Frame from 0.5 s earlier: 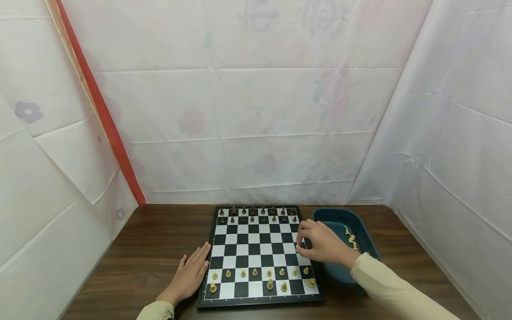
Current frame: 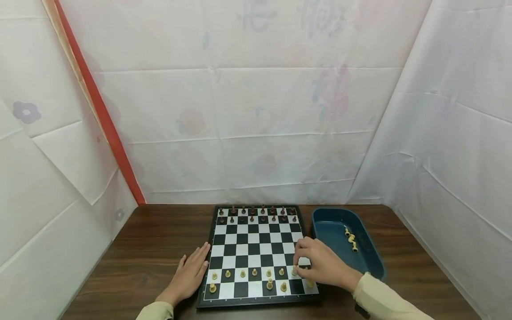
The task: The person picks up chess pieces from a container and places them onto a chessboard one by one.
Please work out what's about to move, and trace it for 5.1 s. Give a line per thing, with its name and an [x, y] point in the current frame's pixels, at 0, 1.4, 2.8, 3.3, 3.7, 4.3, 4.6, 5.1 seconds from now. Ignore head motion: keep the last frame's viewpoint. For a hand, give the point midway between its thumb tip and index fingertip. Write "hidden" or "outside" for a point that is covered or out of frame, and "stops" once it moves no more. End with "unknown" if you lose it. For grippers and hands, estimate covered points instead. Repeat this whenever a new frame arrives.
gold chess knight: [295, 269] [294, 284] stops
right hand: [288, 271] [286, 288] [285, 288] [286, 287] [288, 286] [312, 256] [326, 238] [339, 230]

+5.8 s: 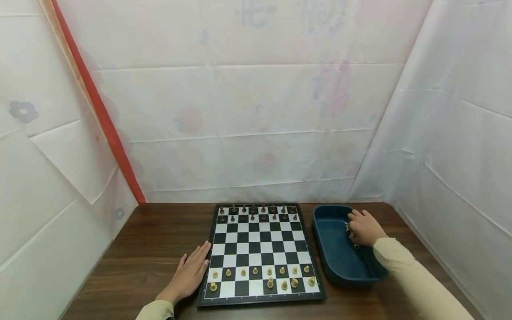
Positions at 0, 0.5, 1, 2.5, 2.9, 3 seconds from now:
gold chess knight: [352, 236] [351, 235] hidden hidden [293, 235] hidden
right hand: [349, 236] [347, 237] [345, 235] [312, 227] [287, 236] unknown

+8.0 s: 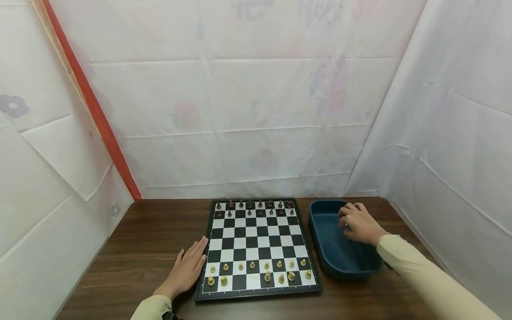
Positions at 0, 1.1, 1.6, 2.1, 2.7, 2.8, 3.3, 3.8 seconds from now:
gold chess queen: hidden [350, 237] [350, 238] [350, 235] [348, 233] [347, 232] [339, 217] [307, 224]
right hand: [336, 230] [343, 232] [342, 233] [347, 235] [345, 233] [344, 231] [335, 219] [306, 225]

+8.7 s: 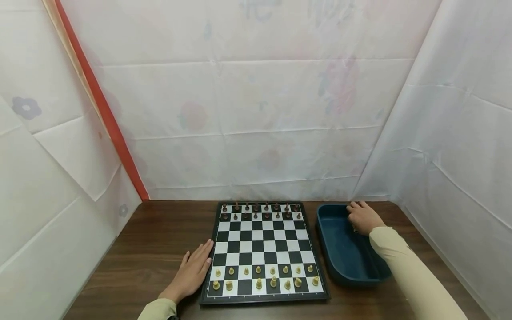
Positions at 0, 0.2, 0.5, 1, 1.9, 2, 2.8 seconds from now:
gold chess bishop: [355, 230] [355, 230] [353, 229] [353, 231] [347, 228] [344, 228] hidden

